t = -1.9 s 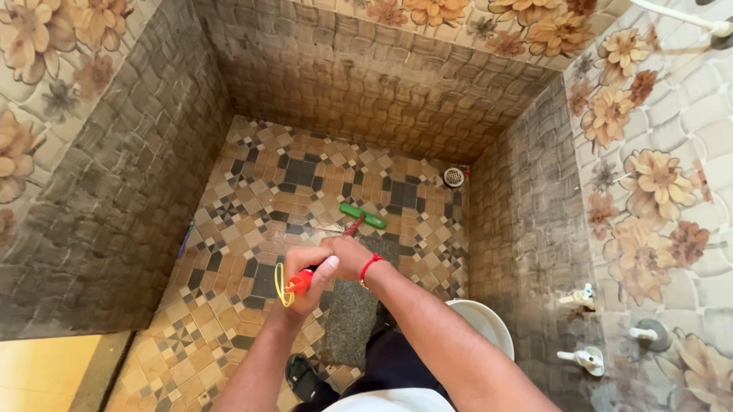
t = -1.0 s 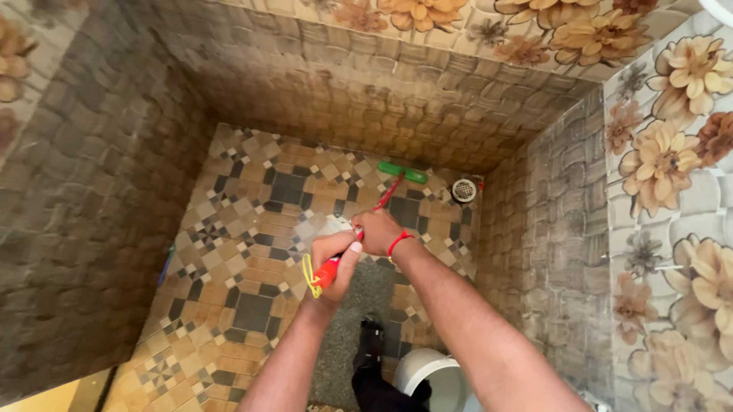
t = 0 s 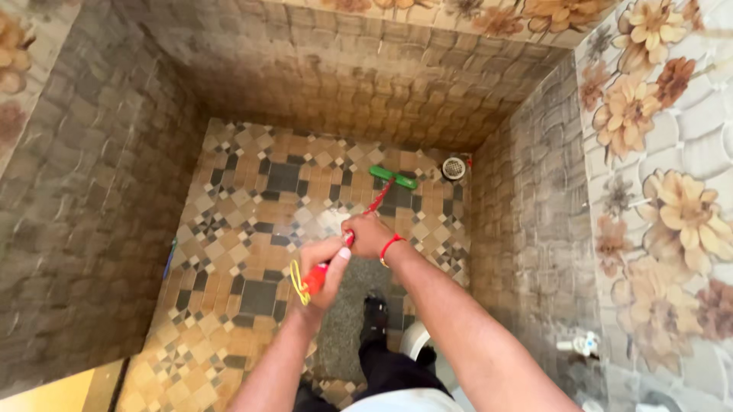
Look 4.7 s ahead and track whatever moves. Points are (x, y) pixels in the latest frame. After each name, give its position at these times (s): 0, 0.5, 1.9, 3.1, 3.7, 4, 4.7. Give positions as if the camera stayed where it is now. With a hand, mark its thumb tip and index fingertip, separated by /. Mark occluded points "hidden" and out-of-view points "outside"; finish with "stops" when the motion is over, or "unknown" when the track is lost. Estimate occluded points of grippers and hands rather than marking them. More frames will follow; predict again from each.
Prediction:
green floor brush with long red handle: (372, 207) (315, 282) (362, 255) (352, 248) (290, 318) (297, 301) (372, 223)
left hand: (346, 253)/(338, 264) (269, 329)/(272, 329) (339, 311)/(324, 318) (317, 304)/(297, 308) (210, 376)/(214, 380) (237, 369)/(230, 374) (350, 272)/(347, 274)
right hand: (347, 245)/(351, 239) (286, 306)/(280, 280) (343, 287)/(345, 280) (328, 278)/(328, 272) (252, 333)/(265, 326) (269, 326)/(272, 318) (353, 256)/(351, 249)

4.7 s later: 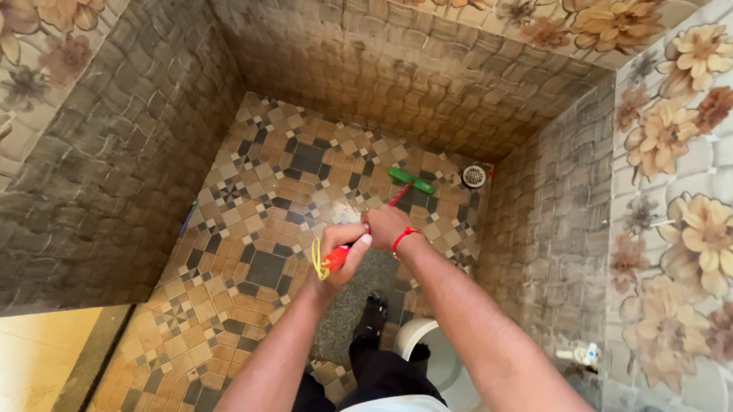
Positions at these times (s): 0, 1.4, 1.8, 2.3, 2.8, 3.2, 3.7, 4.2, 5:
green floor brush with long red handle: (392, 203) (319, 296) (305, 317) (312, 301) (342, 269) (383, 216) (426, 173) (408, 203) (330, 268)
left hand: (368, 240)/(365, 242) (271, 333)/(279, 331) (267, 376)/(273, 371) (289, 365)/(282, 365) (311, 328)/(299, 329) (343, 245)/(344, 250) (414, 198)/(408, 204) (390, 235)/(383, 244) (284, 310)/(281, 314)
right hand: (367, 235)/(366, 228) (286, 315)/(295, 308) (276, 339)/(281, 326) (299, 324)/(301, 314) (321, 295)/(322, 284) (344, 239)/(347, 237) (396, 205)/(393, 192) (377, 233)/(376, 224) (300, 289)/(304, 280)

